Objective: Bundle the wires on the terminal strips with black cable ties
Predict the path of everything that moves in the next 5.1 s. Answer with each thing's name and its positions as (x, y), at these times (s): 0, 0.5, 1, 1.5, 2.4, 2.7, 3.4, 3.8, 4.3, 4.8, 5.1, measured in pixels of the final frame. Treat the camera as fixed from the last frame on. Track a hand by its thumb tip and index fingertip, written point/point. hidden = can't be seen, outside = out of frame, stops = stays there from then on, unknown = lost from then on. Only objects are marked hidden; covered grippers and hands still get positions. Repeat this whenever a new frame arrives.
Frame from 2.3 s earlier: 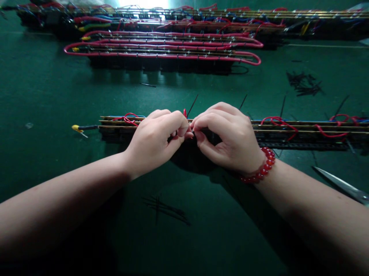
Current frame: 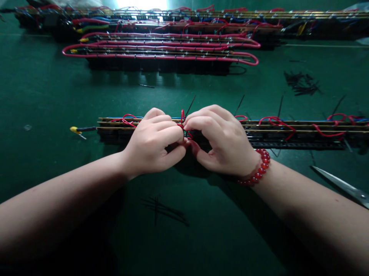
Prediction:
left hand: (184, 139)/(172, 149) (183, 139)/(173, 149) (184, 141)/(175, 150) (184, 141)/(174, 150) (185, 142)/(177, 151) (185, 142)/(177, 152) (190, 143)/(178, 154) (188, 145)/(179, 155) (187, 145)/(178, 155) (188, 147)/(176, 154) (195, 157)/(177, 157)
right hand: (191, 140)/(180, 130) (192, 138)/(182, 133) (192, 138)/(184, 134) (190, 136)/(184, 133) (190, 135)/(185, 132) (190, 135)/(184, 133) (191, 134)/(185, 129) (192, 134)/(187, 130) (192, 135)/(187, 133) (187, 134)/(185, 131) (184, 135)/(185, 131)

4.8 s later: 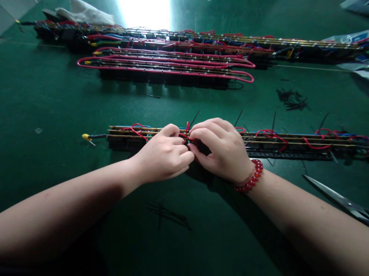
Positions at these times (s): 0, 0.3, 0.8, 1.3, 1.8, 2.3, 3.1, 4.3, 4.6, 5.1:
long black terminal strip with brass rails and red wires: (251, 144) (251, 144) (255, 145) (269, 143) (272, 144) (286, 145) (296, 146) stops
left hand: (191, 154)/(180, 161) (198, 164)/(181, 164) (201, 165)/(179, 166) (191, 148)/(190, 146) (171, 141)/(182, 139) (172, 138)/(184, 140) (181, 139)/(191, 134) (205, 206)/(223, 195) (199, 177)/(201, 178) (197, 154)/(200, 159)
right hand: (191, 143)/(189, 140) (188, 144)/(189, 140) (197, 140)/(193, 138) (194, 145)/(187, 126) (187, 144)/(187, 129) (202, 141)/(194, 132) (199, 142)/(195, 135) (201, 139)/(195, 135) (200, 141)/(195, 136) (203, 135)/(197, 137)

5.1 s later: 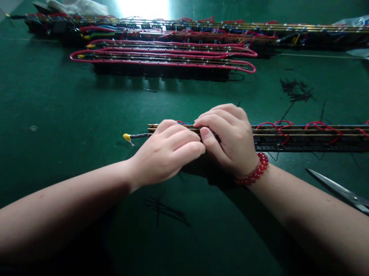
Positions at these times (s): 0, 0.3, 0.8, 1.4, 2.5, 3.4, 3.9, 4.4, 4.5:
long black terminal strip with brass rails and red wires: (300, 138) (299, 138) (298, 138) (298, 138) (297, 138) (296, 138) (296, 138) (294, 139) (293, 139)
left hand: (194, 148)/(197, 154) (183, 135)/(192, 138) (191, 154)/(200, 155) (195, 162)/(190, 163) stops
right hand: (200, 129)/(194, 130) (192, 136)/(193, 135) (201, 130)/(194, 133) (197, 130)/(193, 134) (194, 131)/(191, 134) stops

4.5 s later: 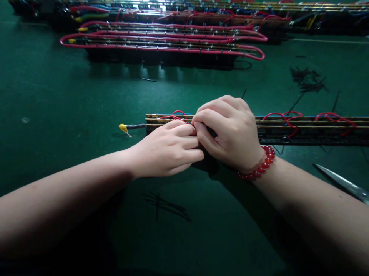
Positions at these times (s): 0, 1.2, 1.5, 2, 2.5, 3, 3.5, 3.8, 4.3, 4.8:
long black terminal strip with brass rails and red wires: (310, 130) (311, 130) (310, 130) (312, 130) (313, 130) (314, 130) (318, 130) stops
small bunch of black cable ties: (168, 206) (168, 206) (168, 206) (168, 206) (177, 197) (179, 186) (181, 173) (170, 173) stops
single black cable tie: hidden hidden hidden hidden hidden hidden (192, 153) (189, 125) (193, 127) (194, 128)
left hand: (196, 156)/(192, 157) (196, 156)/(192, 157) (196, 155)/(192, 157) (195, 148)/(195, 149) (197, 228)/(230, 191) (202, 177)/(196, 171) (206, 147)/(196, 149) (193, 125)/(186, 128) (196, 128)/(188, 133) (188, 127)/(189, 130)
right hand: (196, 121)/(193, 126) (197, 121)/(193, 127) (197, 121)/(193, 127) (196, 121)/(191, 124) (194, 122)/(190, 121) (195, 123)/(190, 122) (197, 122)/(194, 123) (186, 151)/(186, 138) (187, 139)/(190, 139) (192, 133)/(190, 132)

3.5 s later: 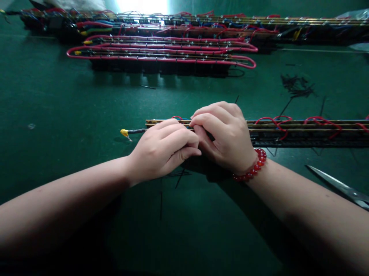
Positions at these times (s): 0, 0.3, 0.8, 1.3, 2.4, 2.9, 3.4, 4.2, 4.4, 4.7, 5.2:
small bunch of black cable ties: (179, 176) (169, 175) stops
single black cable tie: (189, 156) (186, 130) (190, 131) (190, 132) (195, 130) (212, 120) (211, 114) (203, 116) (202, 116) (202, 121) (199, 123)
left hand: (202, 149)/(193, 151) (189, 129)/(183, 132) (192, 132)/(184, 137) (185, 131)/(186, 134) (186, 134)/(188, 129) (178, 130)/(184, 111) (179, 128)/(182, 117) (180, 128)/(182, 123) stops
right hand: (193, 127)/(191, 128) (183, 154)/(184, 142) (185, 143)/(187, 143) (189, 137)/(187, 136) (194, 132)/(189, 133) (211, 121)/(206, 122) (224, 114)/(219, 109) (214, 114)/(210, 113) (212, 114)/(209, 115) (207, 120)/(203, 120) (204, 122)/(199, 124)

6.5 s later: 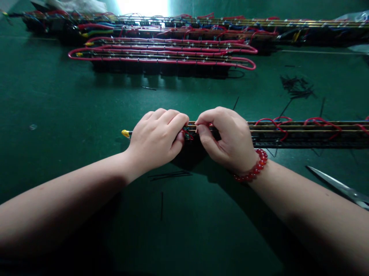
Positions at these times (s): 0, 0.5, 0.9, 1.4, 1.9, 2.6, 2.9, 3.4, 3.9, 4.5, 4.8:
single black cable tie: (196, 126) (196, 125) (202, 122) (203, 119) (195, 123) (194, 128) stops
right hand: (199, 126)/(195, 128) (199, 126)/(195, 129) (206, 121)/(201, 121) (209, 119)/(204, 117) (199, 123)/(195, 123) (201, 128)/(197, 131) (200, 127)/(194, 129) (201, 130)/(197, 133) (199, 128)/(193, 131) stops

